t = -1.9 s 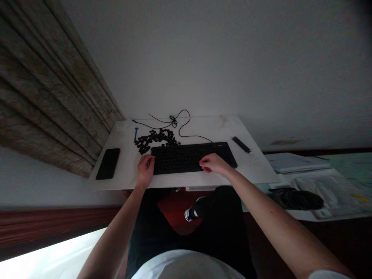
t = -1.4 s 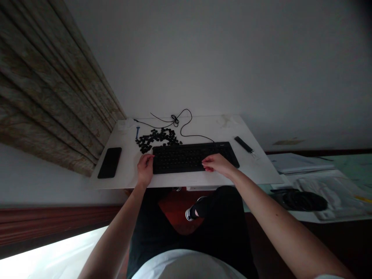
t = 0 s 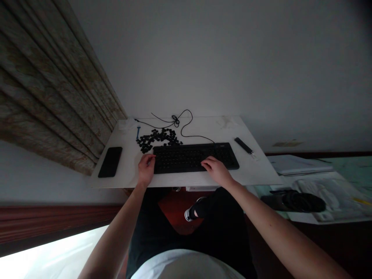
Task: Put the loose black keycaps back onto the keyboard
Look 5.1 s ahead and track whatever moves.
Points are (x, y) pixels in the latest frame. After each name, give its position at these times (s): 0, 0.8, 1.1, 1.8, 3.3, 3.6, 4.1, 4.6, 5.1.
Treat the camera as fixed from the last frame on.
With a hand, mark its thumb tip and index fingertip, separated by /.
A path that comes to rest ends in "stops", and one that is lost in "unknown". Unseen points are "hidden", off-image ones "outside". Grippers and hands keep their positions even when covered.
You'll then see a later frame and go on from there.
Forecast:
black keycap: (202, 164) (204, 165) (203, 165) (206, 162) (206, 161) (206, 164) (212, 164) (205, 166) (204, 169)
left hand: (153, 158)/(155, 158) (156, 159)/(158, 158) (156, 160)/(158, 158) (198, 173)/(197, 163) (199, 169)/(200, 163) (204, 167)/(204, 163) (203, 165)/(203, 162) (203, 168)/(204, 165) (188, 167)/(190, 164)
right hand: (202, 164)/(200, 167) (203, 166)/(200, 166) (202, 166)/(201, 166) (204, 164)/(205, 161) (204, 162)/(208, 158) (205, 162)/(209, 161) (214, 165)/(211, 164) (206, 169)/(203, 166) (204, 169)/(202, 169)

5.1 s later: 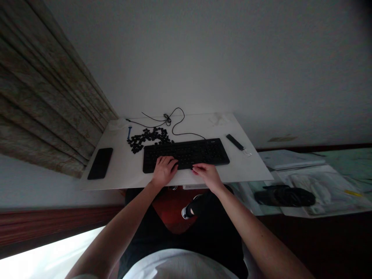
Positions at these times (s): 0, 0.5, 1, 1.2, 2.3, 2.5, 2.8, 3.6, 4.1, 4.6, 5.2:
black keycap: (193, 167) (188, 162) (187, 162) (188, 162) hidden hidden hidden hidden hidden hidden hidden
left hand: (177, 166)/(179, 162) (176, 167)/(178, 163) (175, 167)/(178, 163) (176, 167)/(178, 163) (182, 168)/(187, 164) (183, 169)/(188, 164) (165, 165)/(169, 160) (141, 150)/(142, 144) (140, 149)/(140, 144) (139, 149)/(138, 144) (127, 143)/(128, 137)
right hand: (192, 167)/(191, 167) (186, 162)/(185, 163) (187, 163)/(186, 163) (187, 163)/(187, 162) (202, 156)/(203, 159) (199, 160)/(197, 159) (190, 169)/(187, 163) (190, 167)/(189, 162) (177, 150)/(176, 148) (156, 138)/(158, 132) (142, 139)/(140, 135)

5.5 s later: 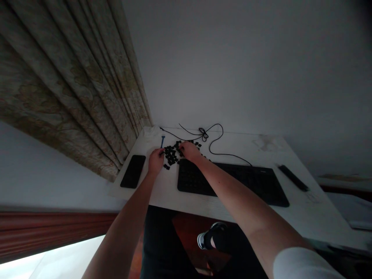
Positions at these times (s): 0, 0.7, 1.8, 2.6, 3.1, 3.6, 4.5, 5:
black keycap: (162, 153) (162, 150) (201, 169) (220, 193) (229, 189) (231, 169) (225, 169) (213, 164)
left hand: (163, 155)/(165, 149) (163, 153)/(164, 149) (199, 173)/(200, 170) (200, 179)/(201, 174) (197, 176)/(198, 171) (196, 176)/(197, 172) (206, 181)/(205, 173) (205, 180)/(205, 172)
right hand: (181, 150)/(179, 151) (189, 149)/(189, 149) (204, 172)/(198, 169) (220, 195)/(216, 194) (229, 192)/(224, 190) (230, 168)/(228, 169) (223, 171)/(222, 171) (212, 166)/(212, 165)

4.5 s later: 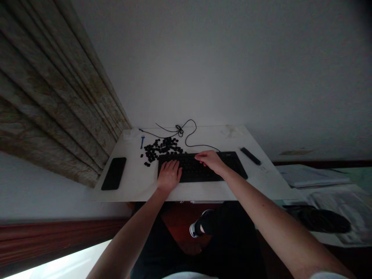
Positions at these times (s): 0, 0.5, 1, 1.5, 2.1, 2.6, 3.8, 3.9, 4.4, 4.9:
black keycap: (196, 157) (187, 155) (186, 156) (186, 156) (187, 156) (187, 156) hidden hidden hidden hidden
right hand: (194, 159)/(194, 159) (186, 156)/(187, 156) (184, 158)/(186, 158) (184, 158)/(186, 158) (184, 157)/(187, 157) (185, 158)/(186, 157) (186, 159)/(189, 159) stops

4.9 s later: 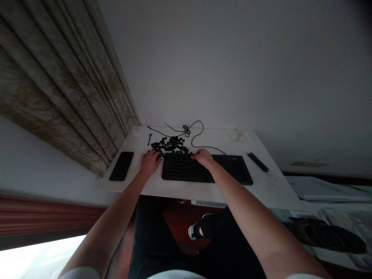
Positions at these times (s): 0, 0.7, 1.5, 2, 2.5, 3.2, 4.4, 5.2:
black keycap: hidden (157, 154) (157, 151) (186, 163) (197, 169) (222, 178) (216, 176) (215, 175)
left hand: (160, 159)/(161, 155) (156, 154)/(159, 154) (158, 151)/(159, 151) (183, 164)/(185, 159) (196, 175)/(196, 168) (159, 168)/(162, 165) (179, 177)/(183, 175) (205, 183)/(211, 177)
right hand: (191, 158)/(195, 158) (193, 157)/(195, 159) (196, 174)/(195, 175) (200, 172)/(199, 174) (198, 173)/(197, 173) (222, 177)/(222, 175) (213, 177)/(213, 175) (213, 177)/(213, 176)

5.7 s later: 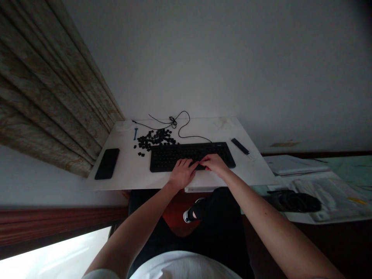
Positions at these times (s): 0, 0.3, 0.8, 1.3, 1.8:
left hand: (195, 172)/(199, 163) (196, 172)/(199, 163) (195, 172)/(198, 165) (190, 171)/(195, 166) (137, 161)/(139, 155)
right hand: (199, 164)/(200, 164) (197, 165)/(203, 164) (199, 165)/(205, 165) (205, 160)/(209, 167) (201, 162)/(204, 165)

